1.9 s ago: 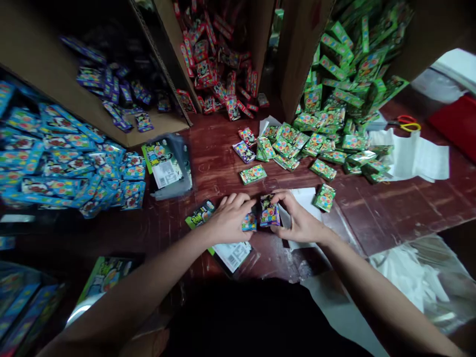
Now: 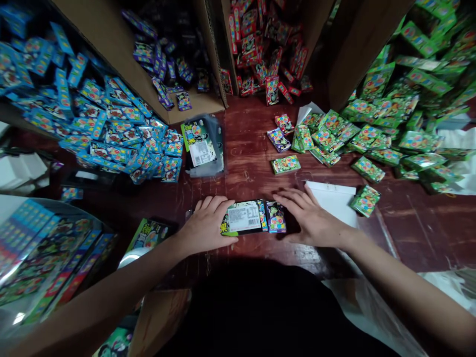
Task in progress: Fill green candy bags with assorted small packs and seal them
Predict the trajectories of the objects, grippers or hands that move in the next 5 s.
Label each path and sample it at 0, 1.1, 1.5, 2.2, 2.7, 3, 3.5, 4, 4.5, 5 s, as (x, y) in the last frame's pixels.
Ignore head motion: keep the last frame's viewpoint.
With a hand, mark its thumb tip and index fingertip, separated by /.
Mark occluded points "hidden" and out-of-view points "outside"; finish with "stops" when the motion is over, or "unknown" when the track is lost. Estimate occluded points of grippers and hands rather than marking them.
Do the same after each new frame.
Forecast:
green candy bag: (229, 218) (238, 212) (237, 212) (244, 209) stops
purple candy pack: (276, 217) (277, 206) (279, 213) hidden hidden hidden hidden hidden hidden hidden
green candy pack: (365, 200) (365, 200) (365, 200) (365, 200) (368, 195) (377, 196) (373, 200) (367, 214) (329, 221) (339, 230)
red candy pack: hidden hidden hidden hidden hidden hidden hidden (297, 80) (298, 217) (315, 229)
left hand: (233, 238)/(235, 204) (241, 231)/(240, 198) (240, 230)/(241, 198) (246, 227)/(246, 194) (301, 168)/(297, 148) (328, 141)/(333, 130) (321, 92)/(325, 85) (290, 94)/(290, 83) (304, 202)/(307, 198) (313, 243)/(333, 210)
right hand: (280, 240)/(270, 197) (280, 219)/(280, 191) (282, 232)/(274, 202) (275, 233)/(275, 203) (360, 207)/(375, 175) (368, 206)/(382, 183) (366, 209)/(380, 187) (366, 231)/(375, 202) (328, 242)/(342, 204) (334, 250)/(349, 213)

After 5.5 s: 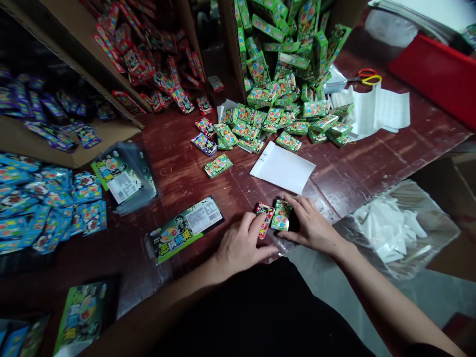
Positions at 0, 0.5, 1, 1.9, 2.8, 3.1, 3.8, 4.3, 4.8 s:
green candy bag: (186, 229) (186, 229) (190, 229) (200, 232) (212, 225) (226, 217) (219, 234) (214, 236) (217, 238)
green candy pack: (281, 215) (278, 220) (269, 218) (245, 215) (230, 208) hidden hidden hidden hidden
red candy pack: (263, 220) (261, 220) (254, 219) (234, 217) hidden hidden hidden hidden hidden
left hand: (269, 240)/(264, 214) (264, 233)/(265, 194) (212, 244)/(203, 200) (216, 242)/(215, 206) (224, 238)/(217, 201) (229, 211)/(209, 184) (201, 207)/(203, 199) (190, 206)/(192, 195) (198, 202)/(201, 204)
right hand: (280, 233)/(283, 194) (278, 245)/(278, 198) (266, 236)/(259, 193) (243, 231)/(229, 198) (244, 231)/(230, 197) (240, 204)/(235, 187) (227, 202)/(230, 191) (218, 204)/(215, 197) (212, 199)/(218, 201)

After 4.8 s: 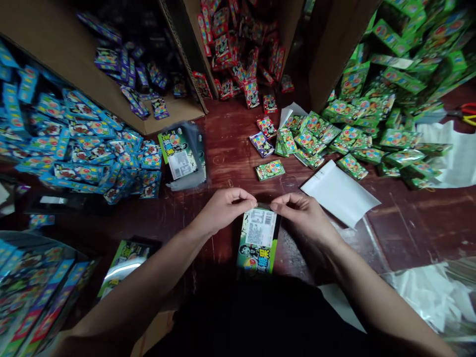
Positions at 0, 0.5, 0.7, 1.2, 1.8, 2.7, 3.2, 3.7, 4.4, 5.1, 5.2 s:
green candy bag: (257, 242) (259, 240) (262, 236) (259, 233) (259, 233) (259, 233) (259, 233) (257, 246) (243, 238) (270, 240) (270, 241)
white sticker sheet: (340, 193) (336, 191) (334, 197) (332, 211) (330, 217) stops
left hand: (256, 204)/(256, 206) (267, 204)/(267, 205) (297, 203)/(299, 196) (309, 209)/(315, 202) (310, 206)/(315, 204) (305, 206)/(311, 198) (265, 199)/(271, 190) (258, 216)/(259, 210) (234, 210)/(224, 200) (257, 230)/(254, 202) (257, 232)/(255, 203)
right hand: (273, 206)/(273, 207) (323, 205)/(316, 192) (327, 214)/(323, 203) (323, 177)/(313, 172) (330, 183)/(329, 185) (325, 184)/(316, 172) (320, 195)/(325, 170) (263, 215)/(267, 187) (278, 220)/(298, 183) (277, 223)/(311, 191) (278, 226)/(310, 195)

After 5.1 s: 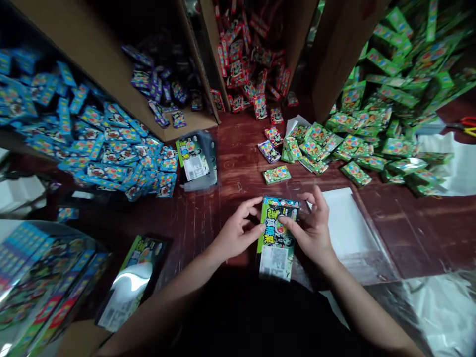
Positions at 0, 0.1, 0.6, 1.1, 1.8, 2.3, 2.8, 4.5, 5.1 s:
green candy bag: (277, 238) (277, 240) (276, 249) (278, 252) (281, 255) (280, 261) (183, 244) hidden hidden
green candy bag: (193, 159) (193, 159) (193, 159) (193, 159) (193, 159) (193, 159) (193, 159) (185, 166) (196, 163)
left hand: (265, 225)/(262, 199) (265, 228)/(264, 201) (266, 224)/(267, 216) (271, 218)/(272, 218) (277, 229)/(275, 225) (277, 230)/(278, 225) (188, 279)/(164, 247) (173, 197)/(166, 176) (194, 165)/(178, 160)
right hand: (284, 220)/(316, 189) (285, 223)/(316, 193) (292, 228)/(313, 198) (294, 225)/(314, 188) (307, 229)/(301, 216) (288, 234)/(286, 228) (180, 227)/(180, 221) unknown

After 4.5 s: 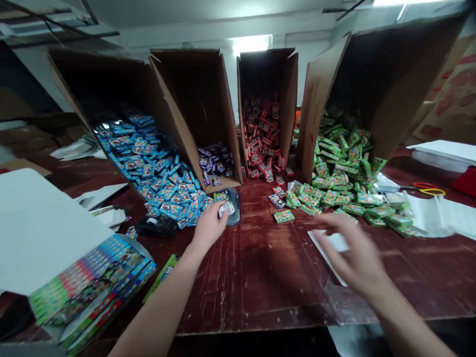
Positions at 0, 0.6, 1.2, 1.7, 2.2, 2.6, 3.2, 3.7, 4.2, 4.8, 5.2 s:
green candy bag: (225, 203) (226, 208) (252, 218) (263, 230) (264, 224) (268, 247) (266, 238) stops
blue candy pack: hidden hidden hidden hidden hidden hidden (213, 199) (257, 200) (298, 227) (305, 232) (299, 226)
purple candy pack: (277, 201) (277, 201) (277, 201) (277, 201) (277, 201) (277, 201) (278, 200) (284, 219) (318, 241) (307, 229) (305, 233)
left hand: (227, 208)/(225, 199) (229, 206)/(218, 203) (248, 214)/(251, 208) (257, 229)/(262, 223) (266, 221)/(267, 225) (237, 218)/(232, 209) (209, 207)/(215, 195) (255, 218)/(257, 199) (297, 250)/(303, 225) (309, 254)/(300, 225) (296, 219)/(291, 203)

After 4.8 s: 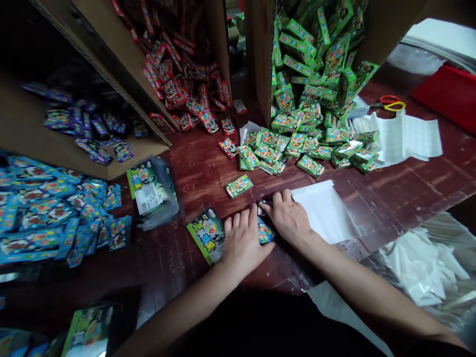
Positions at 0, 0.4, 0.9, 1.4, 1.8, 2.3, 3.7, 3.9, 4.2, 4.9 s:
green candy bag: (214, 243) (214, 243) (214, 243) (214, 243) (214, 243) (205, 261) (182, 284) (194, 279) (196, 270) (204, 262)
blue candy pack: (263, 232) (254, 229) (254, 229) (254, 229) (254, 229) (254, 229) (214, 261) (221, 262) (227, 257) hidden
purple candy pack: (266, 209) (264, 217) (264, 217) (264, 217) (264, 217) (264, 217) (230, 260) (234, 260) (241, 254) (233, 252)
green candy pack: (239, 185) (245, 185) (255, 198) (281, 205) (259, 220) (260, 217) (274, 215) stops
red candy pack: (228, 148) (228, 148) (214, 142) (296, 179) (273, 201) (246, 220) (247, 233) stops
left hand: (270, 241)/(257, 206) (251, 199)/(242, 176) (256, 194)/(261, 193) (292, 214)/(274, 182) (266, 230)/(264, 200) (212, 301)/(230, 239) (193, 296)/(183, 260) (200, 292)/(195, 253) (204, 285)/(203, 246) (212, 278)/(210, 240)
right hand: (264, 207)/(277, 205) (259, 171)/(259, 160) (213, 144)/(216, 134) (304, 167)/(302, 161) (278, 211)/(276, 182) (260, 236)/(246, 198) (232, 273)/(210, 245) (237, 275)/(214, 240) (254, 274)/(233, 237) (248, 276)/(227, 231)

